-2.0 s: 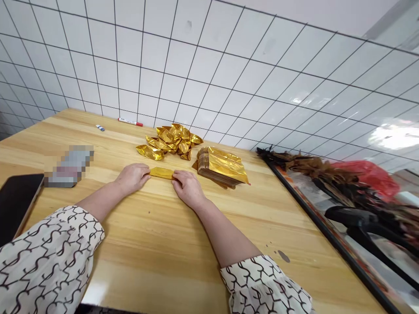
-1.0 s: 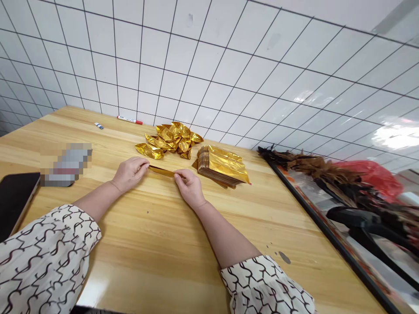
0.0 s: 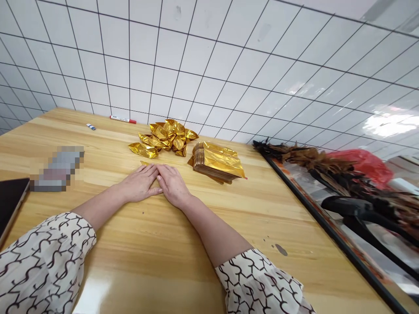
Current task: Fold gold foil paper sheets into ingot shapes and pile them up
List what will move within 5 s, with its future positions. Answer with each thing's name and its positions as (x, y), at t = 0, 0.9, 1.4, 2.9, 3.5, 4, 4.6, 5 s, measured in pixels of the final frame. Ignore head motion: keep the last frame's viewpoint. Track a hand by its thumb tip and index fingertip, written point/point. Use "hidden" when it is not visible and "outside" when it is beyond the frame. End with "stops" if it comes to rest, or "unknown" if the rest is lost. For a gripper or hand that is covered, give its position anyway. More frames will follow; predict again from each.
folded gold foil ingot: (153, 167) (158, 172) (158, 172) (155, 177) (156, 177) (157, 170) (165, 165) (163, 164)
left hand: (164, 189)/(163, 168) (156, 183)/(153, 168) (150, 173)/(147, 172) (143, 168)/(144, 169) (146, 170)/(146, 173) (144, 167)/(146, 166) (155, 164)/(155, 162) (154, 165)/(154, 161)
right hand: (157, 175)/(151, 167) (164, 174)/(162, 169) (170, 172)/(165, 173) (168, 175)/(171, 177) (163, 174)/(167, 178) (167, 170)/(167, 171) (172, 167)/(173, 163) (171, 169)/(172, 163)

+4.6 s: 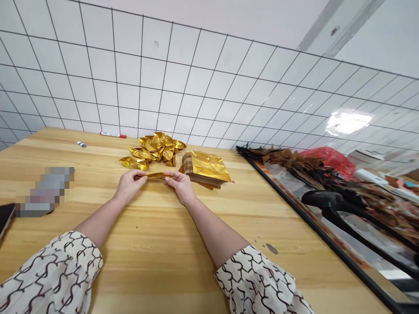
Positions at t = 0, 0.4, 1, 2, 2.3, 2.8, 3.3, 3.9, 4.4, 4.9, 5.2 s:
left hand: (146, 175)/(146, 173) (146, 176)/(145, 172) (145, 173)/(140, 168) (142, 171)/(141, 170) (141, 170)/(141, 172) (142, 169)/(139, 173) stops
right hand: (163, 177)/(163, 173) (162, 179)/(163, 173) (161, 173)/(159, 169) (164, 171)/(161, 169) (162, 170)/(158, 170) stops

